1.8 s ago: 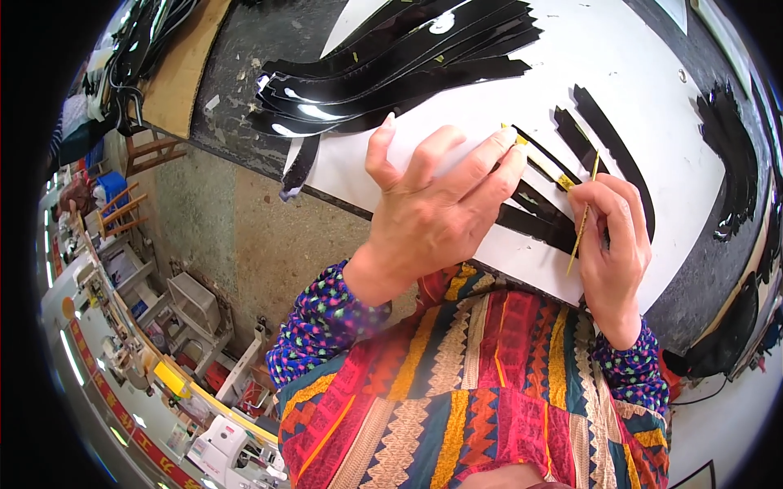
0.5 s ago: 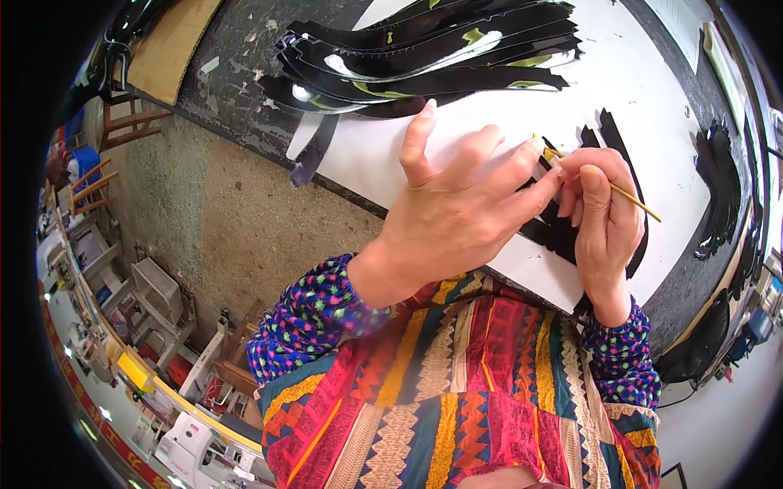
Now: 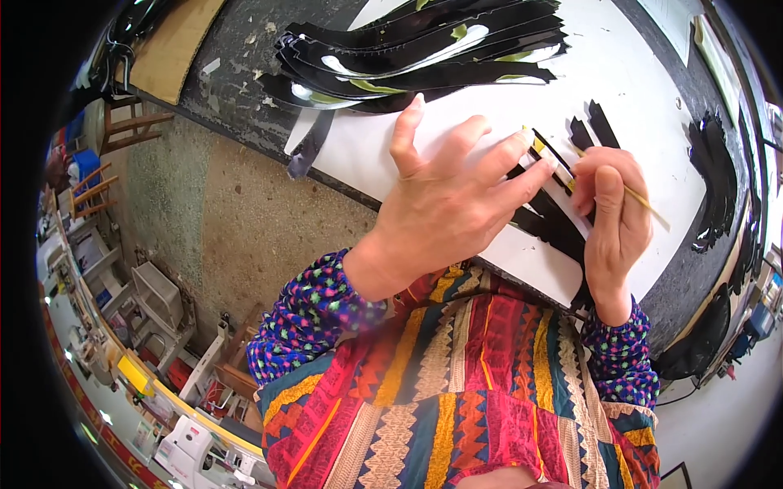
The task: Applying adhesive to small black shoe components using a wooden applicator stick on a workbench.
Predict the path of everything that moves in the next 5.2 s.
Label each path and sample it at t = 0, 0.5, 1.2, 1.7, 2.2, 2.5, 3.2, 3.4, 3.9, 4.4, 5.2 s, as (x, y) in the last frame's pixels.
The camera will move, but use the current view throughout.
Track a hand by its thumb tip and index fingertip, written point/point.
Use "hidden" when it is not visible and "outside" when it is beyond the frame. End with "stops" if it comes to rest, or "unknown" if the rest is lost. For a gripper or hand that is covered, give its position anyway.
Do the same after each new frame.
thin wooden applicator stick: (629, 192) (579, 191) (586, 192) (577, 221) (571, 227) (571, 228) (574, 237) (576, 235) (570, 235) stops
yellow and white template strip: (551, 163) (543, 148) (542, 153) (533, 179) (532, 186) stops
left hand: (508, 188)/(542, 168) (486, 190)/(514, 169) (476, 199)/(506, 177) (476, 205)/(502, 187) (477, 217)/(500, 198) (486, 219)/(500, 199) (485, 216)/(501, 198) (480, 206)/(503, 192) (466, 200)/(506, 185) (467, 203)/(504, 187) (469, 205)/(500, 189)
right hand: (589, 168)/(573, 165) (565, 177)/(570, 156) (567, 174)/(572, 157) (559, 208)/(563, 193) (553, 214)/(556, 199) (555, 215)/(557, 200) (559, 221)/(562, 209) (558, 220)/(564, 209) (554, 219)/(558, 207) stops

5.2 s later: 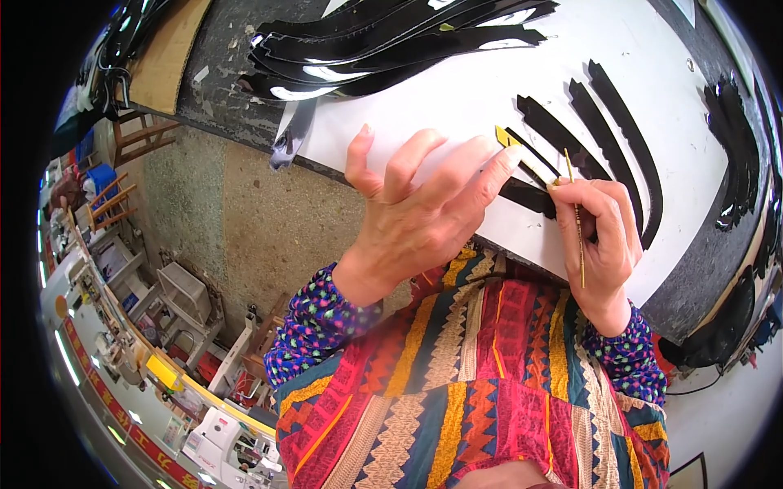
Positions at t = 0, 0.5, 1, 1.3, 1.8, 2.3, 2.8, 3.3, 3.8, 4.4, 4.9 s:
thin wooden applicator stick: (577, 218) (580, 218) (615, 184) (598, 170) (596, 172) (576, 189) (607, 196) (583, 211) (576, 220) stops
yellow and white template strip: (531, 160) (537, 160) (541, 155) (540, 154) (540, 155) (530, 140) (553, 147) (532, 178) stops
left hand: (467, 185)/(499, 165) (482, 190)/(516, 169) (484, 188)/(525, 167) (487, 189)/(529, 172) (489, 190)/(531, 171) (469, 168)/(511, 146) (465, 200)/(497, 178) (472, 216)/(498, 196) (484, 222)/(499, 200) (468, 213)/(504, 189) unknown
right hand: (558, 197)/(565, 186) (563, 198)/(568, 186) (585, 169)/(565, 160) (562, 158)/(547, 149) (561, 161)/(548, 155) (557, 171)/(560, 154) (588, 176)/(592, 167) (566, 196)/(563, 184) (556, 205)/(562, 193) (551, 201)/(558, 190) (549, 204)/(560, 189)

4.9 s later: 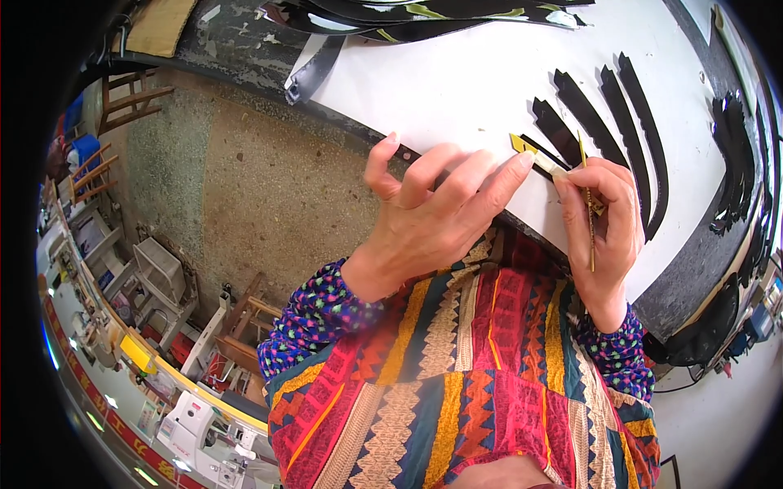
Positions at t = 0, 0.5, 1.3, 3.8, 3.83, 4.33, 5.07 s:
thin wooden applicator stick: (589, 202) (592, 206) (598, 213) (610, 154) (620, 161) (632, 191) (631, 188)
yellow and white template strip: (543, 160) (544, 162) (551, 166) (611, 104) (623, 124) (639, 152) (638, 150)
set of five curved black strips: (595, 130) (595, 130) (595, 130) (595, 130) (595, 130) (580, 115) (564, 90)

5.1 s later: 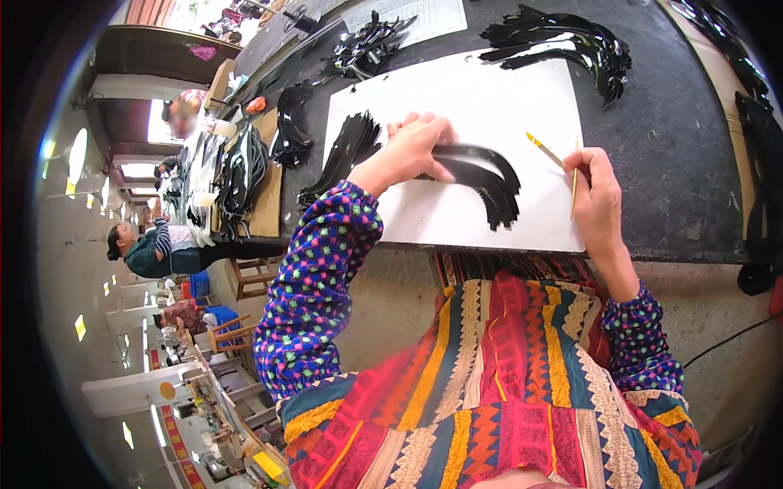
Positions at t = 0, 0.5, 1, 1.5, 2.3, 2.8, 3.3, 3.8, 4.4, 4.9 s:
thin wooden applicator stick: (575, 183) (573, 188) (573, 195) (581, 172) (577, 174) (592, 176) (577, 188) (578, 176) (453, 171) (504, 151)
yellow and white template strip: (548, 153) (552, 153) (548, 161) (542, 146) (545, 151) (558, 163) (544, 177) (550, 162) (542, 167) (542, 167)
set of five curved black strips: (477, 169) (467, 161) (563, 31) stops
small bundle of glossy black strips: hidden hidden hidden hidden hidden (361, 158) (357, 159) (357, 158) (353, 134) (470, 162)
left hand: (444, 183)/(448, 146) (434, 156)/(436, 141) outside unknown
right hand: (573, 168)/(572, 162) (575, 174)/(575, 168) (575, 181)/(573, 171) (562, 167)/(570, 151) (566, 165)/(569, 158) (582, 173)/(583, 168) (574, 184)/(570, 181) (577, 169)/(574, 165) (419, 175)/(417, 163) (472, 160)/(470, 147)

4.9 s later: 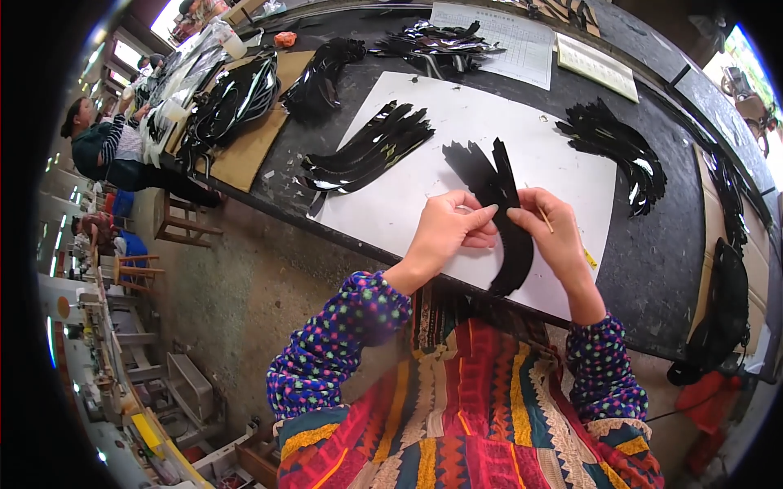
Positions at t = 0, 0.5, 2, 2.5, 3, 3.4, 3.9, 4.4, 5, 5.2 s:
thin wooden applicator stick: (543, 218) hidden (539, 197) (615, 182) (531, 204) (537, 216) (567, 212) (546, 214) (601, 277) (600, 273)
yellow and white template strip: (589, 257) (589, 257) (589, 257) (589, 257) (589, 257) (589, 257) hidden hidden (575, 247) (576, 246)
small bundle of glossy black strips: (499, 210) (509, 192) (505, 197) (506, 204) (506, 204) (506, 204) (506, 204) (505, 211) (500, 214) (497, 215)
curved glossy black strip: hidden (493, 213) (493, 213) (484, 222) (481, 220) (485, 229) stops
curved glossy black strip: hidden hidden (495, 202) (507, 217) (501, 210) (494, 212) stops
curved glossy black strip: hidden hidden hidden (589, 145) (528, 181) (528, 181) (529, 183) (525, 175) (532, 174) (532, 174)
left hand: (490, 205)/(483, 215) (493, 227)/(481, 241) (472, 223)/(475, 198) (489, 241)/(500, 215) (480, 239)/(498, 215) (475, 260)/(494, 240) (481, 249)/(490, 211) (466, 189)/(464, 153) (458, 176)/(446, 175) (453, 174)/(437, 183)
right hand: (512, 213)/(512, 200) (526, 190)/(526, 181) (520, 195)/(518, 185) (595, 157)/(589, 146) (518, 234)/(517, 213) (524, 238)/(524, 224) (553, 202)/(554, 196) (539, 211)/(540, 194) (584, 282)/(590, 264) (585, 279)/(591, 264)

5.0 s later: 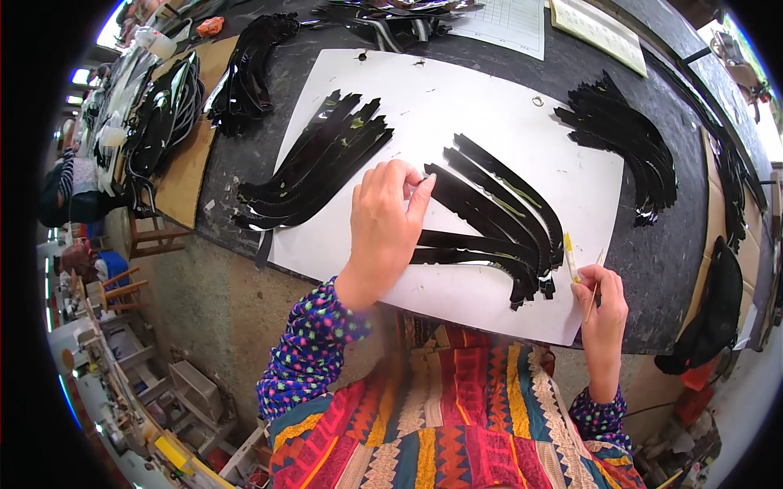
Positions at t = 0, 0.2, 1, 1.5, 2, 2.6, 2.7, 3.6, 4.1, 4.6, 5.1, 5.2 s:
thin wooden applicator stick: (596, 286) (596, 283) (583, 289) (579, 287) (621, 247) (502, 244) (502, 243) (488, 240) (482, 237) (552, 219) (554, 190) (556, 190)
yellow and white template strip: (571, 260) (572, 263) (568, 264) (563, 271) (584, 215) (459, 245) (459, 245) (454, 248) (453, 244) (506, 209) (513, 170) (515, 167)
small bundle of glossy black strips: (483, 214) (481, 215) (475, 224) (477, 229) (485, 241) (464, 236) (461, 234) (455, 226) (460, 219) (484, 229) stops
left hand: (430, 182)/(416, 182) (424, 180)/(405, 193) (404, 220)/(419, 206) (403, 235)/(428, 212) (428, 241)/(425, 231) (427, 223)/(433, 210) (424, 218)/(433, 206) (421, 219)/(398, 191) (412, 247)/(391, 229) (408, 246)/(419, 231) (464, 165)/(458, 145) (464, 161)/(466, 141)
right hand: (577, 289)/(585, 272) (579, 288)/(587, 273) (568, 290)/(578, 274) (568, 285)/(573, 270) (600, 243)/(606, 224) (504, 268)/(481, 242) (502, 266)/(483, 238) (492, 257)/(469, 234) (491, 248)/(465, 227) (541, 218)/(531, 205) (542, 195)/(538, 179) (544, 193)/(538, 177)

